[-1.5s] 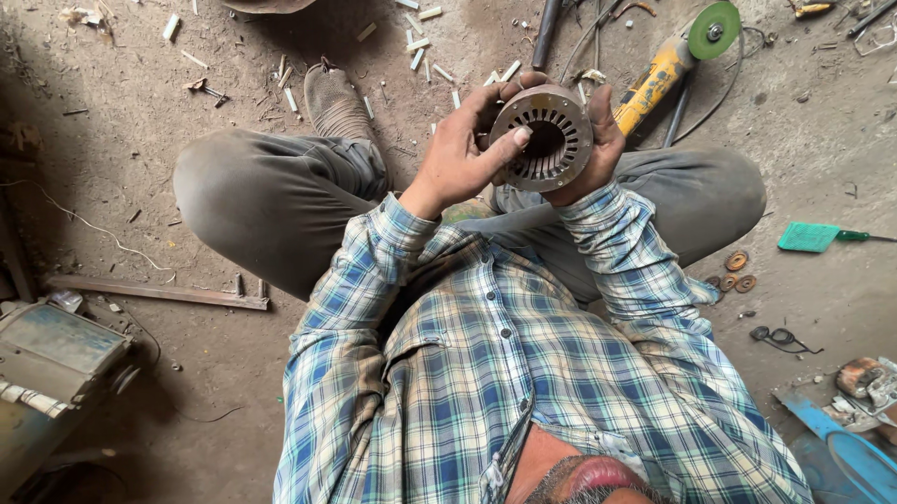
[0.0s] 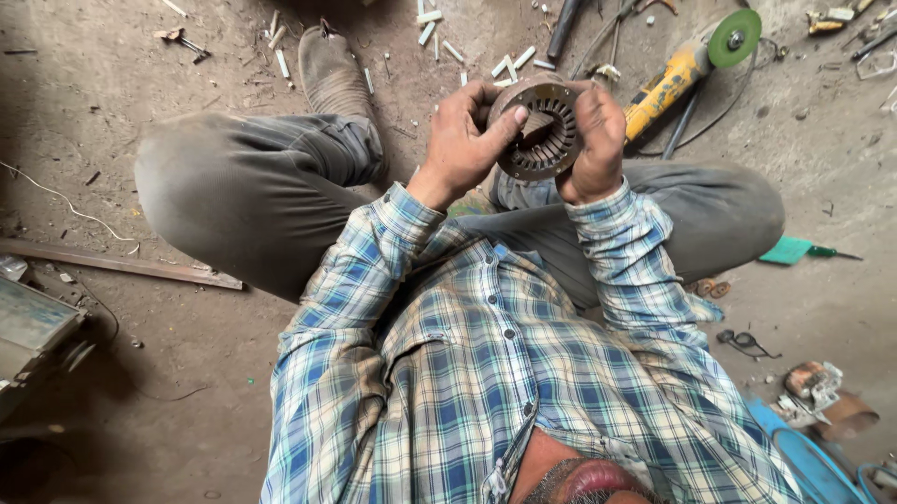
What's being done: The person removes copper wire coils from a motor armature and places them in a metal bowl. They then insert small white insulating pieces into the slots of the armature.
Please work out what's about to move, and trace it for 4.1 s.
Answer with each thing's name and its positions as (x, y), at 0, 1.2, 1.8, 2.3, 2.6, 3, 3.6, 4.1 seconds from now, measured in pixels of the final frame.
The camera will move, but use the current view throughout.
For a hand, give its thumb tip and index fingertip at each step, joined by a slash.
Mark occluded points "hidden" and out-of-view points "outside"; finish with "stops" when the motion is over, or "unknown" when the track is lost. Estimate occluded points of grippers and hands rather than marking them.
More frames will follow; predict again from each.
slotted metal motor stator ring: (537, 130) (535, 124) (539, 137) (550, 120) (541, 121) (541, 129) (559, 133) (561, 134)
left hand: (521, 110)/(513, 100) (510, 120)/(515, 110) (514, 143)/(517, 103) (506, 125)/(520, 105) (508, 124)/(517, 102) (513, 135)/(510, 94) (528, 163)/(524, 90) (572, 204)/(567, 126)
right hand: (592, 91)/(564, 86) (566, 121)/(555, 95) (566, 136)/(559, 93) (584, 101)/(553, 82) (574, 101)/(537, 92) (586, 94)/(532, 97) (607, 94)/(548, 82) (603, 103)/(546, 88)

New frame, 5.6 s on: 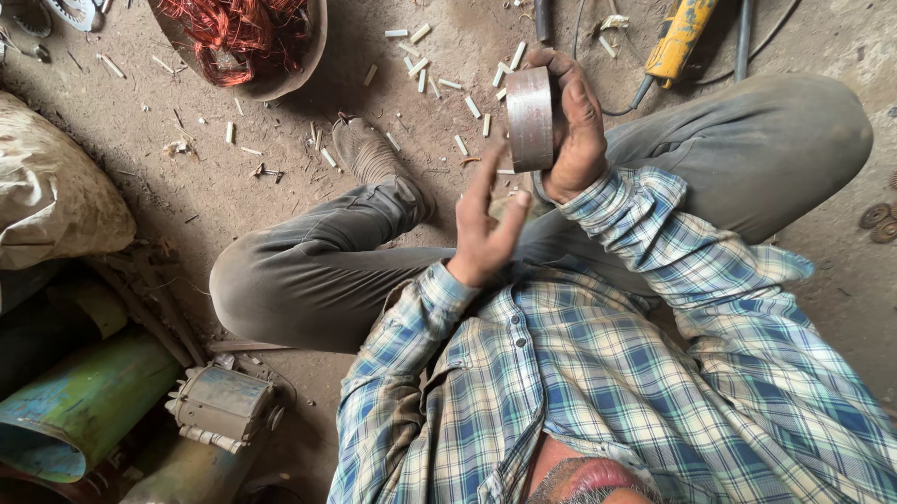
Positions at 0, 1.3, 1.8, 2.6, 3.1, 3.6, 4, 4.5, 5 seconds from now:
slotted metal motor stator ring: (531, 119) (481, 141) (483, 143) (477, 166) (480, 165) (479, 178) (463, 198) (237, 315) (335, 207)
left hand: (521, 187)/(495, 126) (422, 130)/(477, 108) (419, 132)/(476, 113) (422, 139)/(483, 125) (429, 138)/(483, 128) (421, 144)/(483, 131) (404, 160)/(487, 132) (192, 365)/(185, 266) (290, 215)/(314, 190)
right hand: (576, 85)/(532, 57) (532, 85)/(492, 74) (533, 88)/(491, 83) (499, 143)/(499, 118) (499, 147)/(502, 123) (509, 124)/(504, 114) (508, 143)/(500, 125) (743, 124)/(768, 101) (649, 114)/(666, 107)

